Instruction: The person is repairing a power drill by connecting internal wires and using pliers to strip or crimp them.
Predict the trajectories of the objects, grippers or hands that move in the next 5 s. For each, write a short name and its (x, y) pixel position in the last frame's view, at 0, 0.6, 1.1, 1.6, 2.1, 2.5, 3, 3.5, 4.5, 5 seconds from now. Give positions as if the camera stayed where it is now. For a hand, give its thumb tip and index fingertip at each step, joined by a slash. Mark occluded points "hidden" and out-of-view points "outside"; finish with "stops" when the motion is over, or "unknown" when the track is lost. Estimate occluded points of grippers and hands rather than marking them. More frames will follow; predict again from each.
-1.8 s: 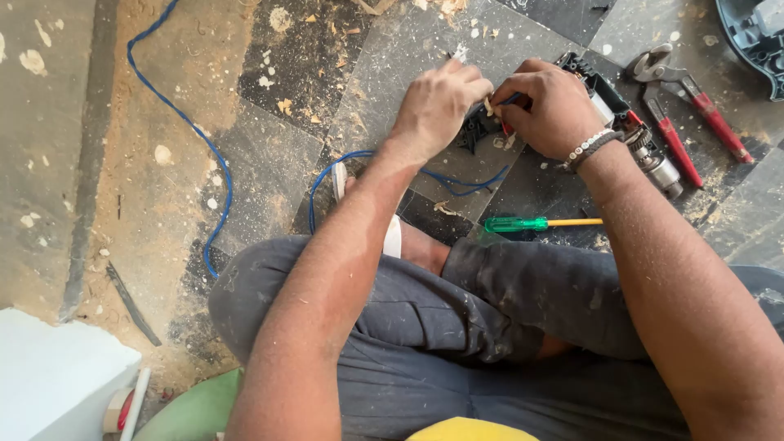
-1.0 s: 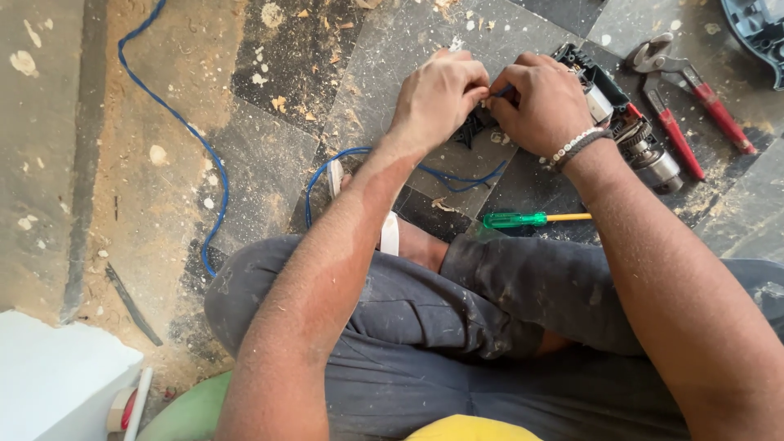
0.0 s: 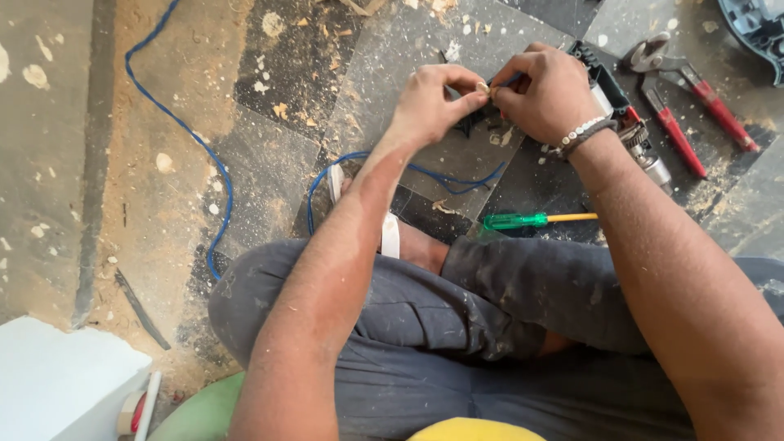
strip of off-white tape: (485, 89) (485, 95) (481, 99) (482, 96) (482, 97) (483, 97) (472, 106) (480, 93) (487, 99) hidden
short blue wire piece: (506, 86) (508, 92) (509, 101) (503, 86) (497, 71) (502, 68) (498, 72) (499, 72) (498, 76) (501, 70)
left hand: (487, 97)/(481, 89) (469, 85)/(471, 87) (479, 80)/(469, 103) (483, 99)/(476, 98) (479, 110)/(484, 105) (462, 117)/(466, 115) (474, 87)/(467, 100) (472, 90)/(476, 81) (483, 91)/(478, 92) (474, 104)/(483, 104)
right hand: (498, 94)/(502, 83) (493, 106)/(498, 91) (490, 118)/(495, 100) (489, 112)/(495, 98) (497, 93)/(504, 90) (496, 87)/(505, 88) (493, 95)/(501, 91) (494, 95)/(502, 92) (495, 97)/(502, 92) (502, 91)/(510, 88)

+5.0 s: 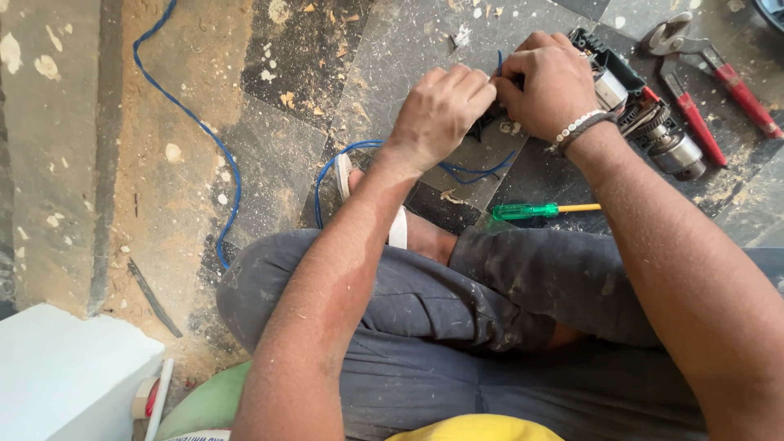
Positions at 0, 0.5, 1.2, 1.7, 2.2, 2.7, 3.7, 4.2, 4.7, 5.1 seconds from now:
strip of off-white tape: hidden hidden (479, 92) (483, 90) (469, 90) (484, 81) (489, 84) (480, 94) (483, 91) (492, 101)
left hand: (472, 95)/(481, 94) (490, 97)/(471, 102) (486, 93)/(477, 85) (477, 79)/(470, 75) (464, 54)/(465, 107) (484, 79)/(482, 80) (472, 122)/(477, 116) (469, 59)/(462, 65) (481, 95)/(478, 83) (392, 43)/(397, 25)

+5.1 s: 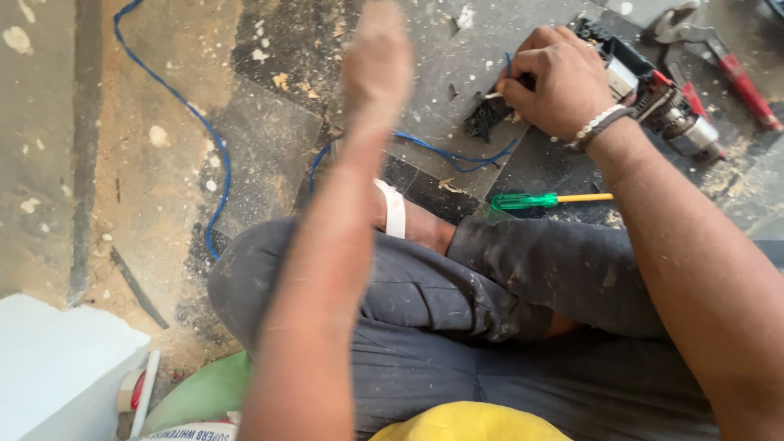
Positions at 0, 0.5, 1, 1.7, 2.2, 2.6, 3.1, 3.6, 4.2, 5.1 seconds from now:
strip of off-white tape: (492, 96) (489, 89) (490, 87) (490, 87) (497, 81) (493, 84) (491, 74) (494, 74) (501, 58) (507, 64)
short blue wire piece: (508, 62) (502, 52) (502, 49) (500, 49) (494, 57) (489, 63) (500, 63) (503, 60) hidden hidden
left hand: (390, 34)/(396, 15) (472, 89)/(464, 89) (463, 89)/(457, 81) (463, 82)/(469, 77) (499, 81)/(487, 82) (490, 74)/(484, 95) (496, 85)/(487, 78) (494, 77)/(493, 74) (498, 75)/(496, 61) (508, 76)/(503, 67)
right hand: (502, 87)/(513, 83) (500, 71)/(515, 72) (503, 69)/(517, 69) (502, 69)/(516, 69) (512, 68)/(516, 63) (508, 90)/(508, 75) (509, 80)/(517, 76) (516, 78)/(517, 75) (522, 62)/(524, 59) (525, 55)/(527, 59)

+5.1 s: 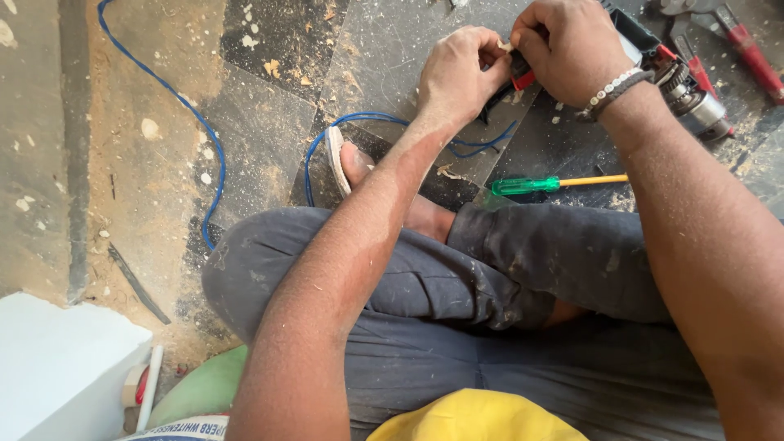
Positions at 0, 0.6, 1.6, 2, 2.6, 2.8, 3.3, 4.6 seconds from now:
opened power drill: (632, 51) (632, 51) (632, 51) (632, 51) (632, 51) (632, 51) (632, 51) (616, 72)
left hand: (508, 59)/(503, 50) (509, 61)/(503, 55) (503, 64)/(500, 60) (507, 63)/(498, 61) (504, 63)/(493, 60) (502, 66)/(493, 62) (502, 67)/(495, 64) (511, 102)/(497, 67)
right hand: (524, 37)/(527, 41) (528, 29)/(529, 33) (533, 21)/(524, 19) (511, 46)/(523, 43) (509, 41)/(517, 41) (509, 40)/(514, 37) (514, 28)/(515, 24) (571, 163)/(584, 157)

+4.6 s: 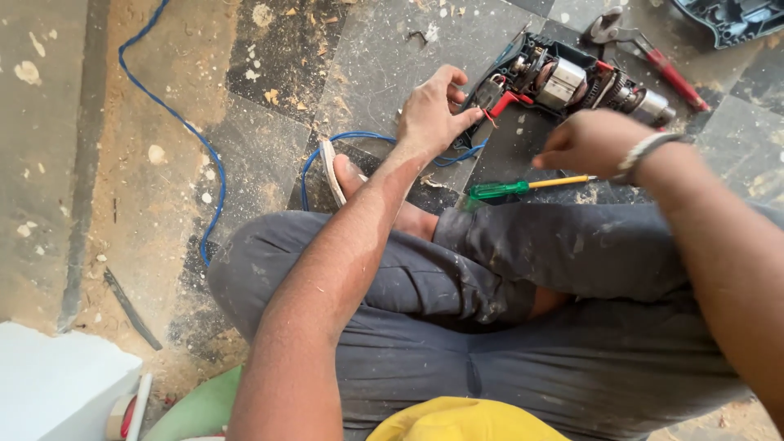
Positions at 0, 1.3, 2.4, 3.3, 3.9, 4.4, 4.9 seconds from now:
opened power drill: (561, 83) (581, 71) (570, 92) (591, 73) (601, 45) stops
left hand: (479, 115)/(464, 87) (498, 99)/(466, 110) (496, 75)/(481, 117) (510, 86)/(491, 123) (504, 97)/(481, 125) (510, 103)/(482, 85) (511, 100)/(483, 89)
right hand: (537, 165)/(549, 160) (509, 110)/(499, 116) (540, 102)/(523, 104) (520, 92)/(502, 96) (513, 106)/(493, 113) stops

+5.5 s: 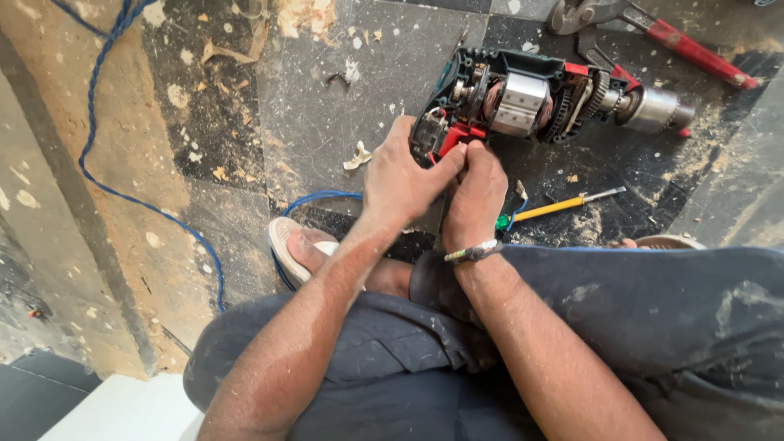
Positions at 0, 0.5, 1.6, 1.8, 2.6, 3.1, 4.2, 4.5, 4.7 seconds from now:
red-handled pliers: (642, 29) (642, 29) (642, 29) (642, 29) outside hidden (559, 241) (565, 218) (571, 222)
long blue power cable: (201, 238) (201, 238) (201, 238) (201, 239) (190, 244) (196, 255) (190, 256) stops
left hand: (461, 149)/(423, 136) (412, 139)/(407, 131) (432, 224)/(394, 194) (417, 182)/(419, 184) (278, 231)/(273, 222) (243, 204)/(265, 191) (314, 239)/(327, 215) (329, 238)/(339, 213) (355, 250)/(354, 225)
right hand: (480, 147)/(458, 154) (487, 149)/(480, 149) (549, 119)/(546, 119) outside outside unknown

